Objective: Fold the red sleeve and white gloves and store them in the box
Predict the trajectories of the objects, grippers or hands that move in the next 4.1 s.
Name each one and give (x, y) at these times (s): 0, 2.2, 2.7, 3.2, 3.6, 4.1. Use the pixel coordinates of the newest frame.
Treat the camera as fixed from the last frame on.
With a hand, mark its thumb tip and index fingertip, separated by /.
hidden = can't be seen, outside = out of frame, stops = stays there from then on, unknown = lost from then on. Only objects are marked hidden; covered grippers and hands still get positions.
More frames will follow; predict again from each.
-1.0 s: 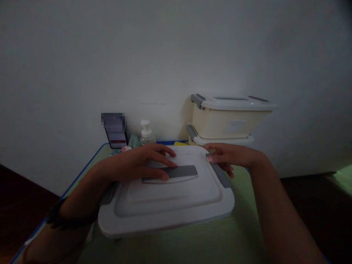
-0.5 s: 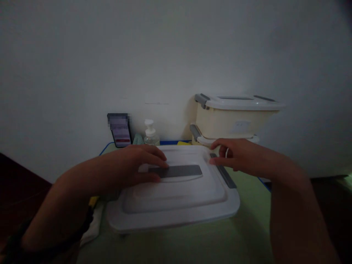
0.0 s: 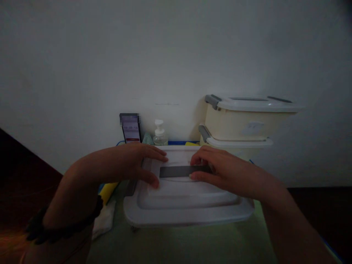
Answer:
white box lid with grey handle: (187, 182) hidden hidden (203, 157) (191, 175) (190, 176)
left hand: (158, 185)/(167, 160) (145, 167)/(157, 147) (167, 175)/(174, 157) (145, 169)/(150, 167) (147, 145)/(155, 148) (157, 152)/(157, 155)

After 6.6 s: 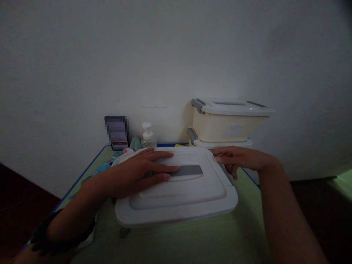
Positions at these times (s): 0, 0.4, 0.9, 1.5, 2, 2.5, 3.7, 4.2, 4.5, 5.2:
left hand: (167, 179)/(180, 171) (167, 179)/(179, 171) (168, 178)/(180, 171) (166, 178)/(176, 169) (135, 167)/(143, 152) (115, 189)/(141, 162) (125, 178)/(146, 154) (125, 177)/(148, 160) (126, 177)/(146, 159) (129, 177)/(148, 157)
right hand: (215, 161)/(206, 160) (215, 161)/(206, 162) (212, 160)/(206, 163) (208, 161)/(210, 159) (187, 171)/(187, 165) (179, 176)/(184, 171) stops

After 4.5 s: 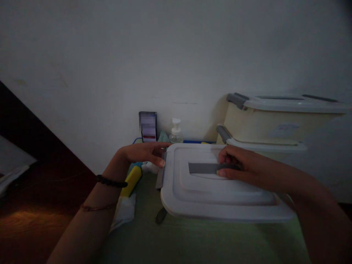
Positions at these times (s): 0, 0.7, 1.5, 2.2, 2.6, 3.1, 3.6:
cream plastic storage box: (218, 195) (218, 195) (218, 195) (218, 195) (218, 195) (218, 191) (243, 192)
white box lid with grey handle: (217, 179) (217, 179) (217, 179) (217, 179) (217, 179) (222, 179) (261, 179)
left hand: (166, 166)/(180, 152) (168, 167)/(181, 151) (169, 166)/(180, 147) (176, 163)/(183, 145) (201, 163)/(195, 145) (193, 156)/(192, 146) (193, 147)/(186, 132)
right hand: (218, 173)/(225, 169) (218, 173)/(224, 169) (218, 172)/(225, 169) (218, 172)/(225, 169) (219, 160)/(225, 165) (250, 162)/(246, 155) (316, 166)/(286, 147)

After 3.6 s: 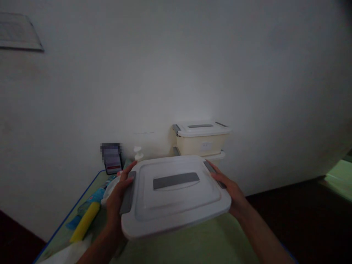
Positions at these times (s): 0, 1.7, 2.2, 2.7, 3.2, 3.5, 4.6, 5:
cream plastic storage box: (176, 202) (222, 212) (222, 212) (222, 212) (222, 212) (222, 215) (202, 172) (202, 171)
white box lid with grey handle: (176, 189) (221, 191) (221, 191) (221, 191) (221, 191) (228, 206) (202, 163) (201, 160)
cream lidded storage box with label: (201, 139) (203, 133) (216, 108) (238, 126) (238, 128) (233, 126) (209, 114) (208, 114)
cream lidded storage box with label: (206, 158) (202, 158) (209, 147) (225, 175) (227, 178) (226, 178) (206, 147) (205, 144)
right hand: (210, 172)/(204, 161) (219, 137)/(214, 139) (240, 111)/(227, 119) (283, 132)/(254, 138) (310, 141)/(267, 136) (285, 161)/(254, 152) (224, 142)/(225, 141) (223, 141)/(224, 140)

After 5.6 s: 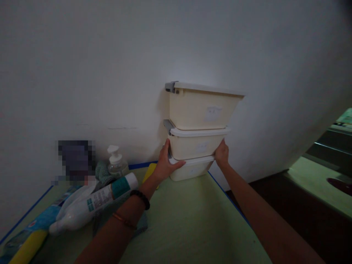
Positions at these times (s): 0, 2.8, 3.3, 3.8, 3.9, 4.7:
cream plastic storage box: (191, 170) (179, 177) stops
cream lidded storage box with label: (203, 108) (101, 156) (108, 182) (115, 197) (116, 192) (121, 186)
cream lidded storage box with label: (196, 143) (184, 144) stops
left hand: (184, 162)/(168, 140) (1, 167)/outside outside/(23, 146) (5, 163)/(30, 148) (18, 165)/(39, 150) (53, 172)/(62, 151)

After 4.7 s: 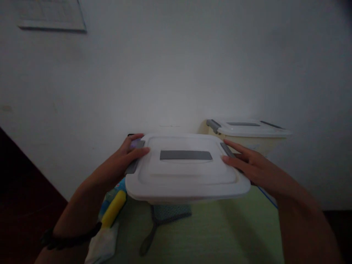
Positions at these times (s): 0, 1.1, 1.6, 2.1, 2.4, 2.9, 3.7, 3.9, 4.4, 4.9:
cream lidded storage box with label: (187, 167) (188, 177) (197, 188) (196, 198) (196, 199) (190, 202) (193, 202) (192, 202) (194, 209) (187, 208)
left hand: (150, 147)/(146, 136) (154, 150)/(152, 141) (160, 158)/(160, 153) unknown
right hand: (222, 156)/(219, 141) (218, 158)/(214, 149) (222, 156)/(220, 151) (214, 164)/(210, 165) (215, 164)/(209, 160) (208, 167)/(204, 165) (208, 167)/(204, 166) (208, 168)/(204, 166) (208, 168)/(205, 167) (204, 170)/(201, 169)

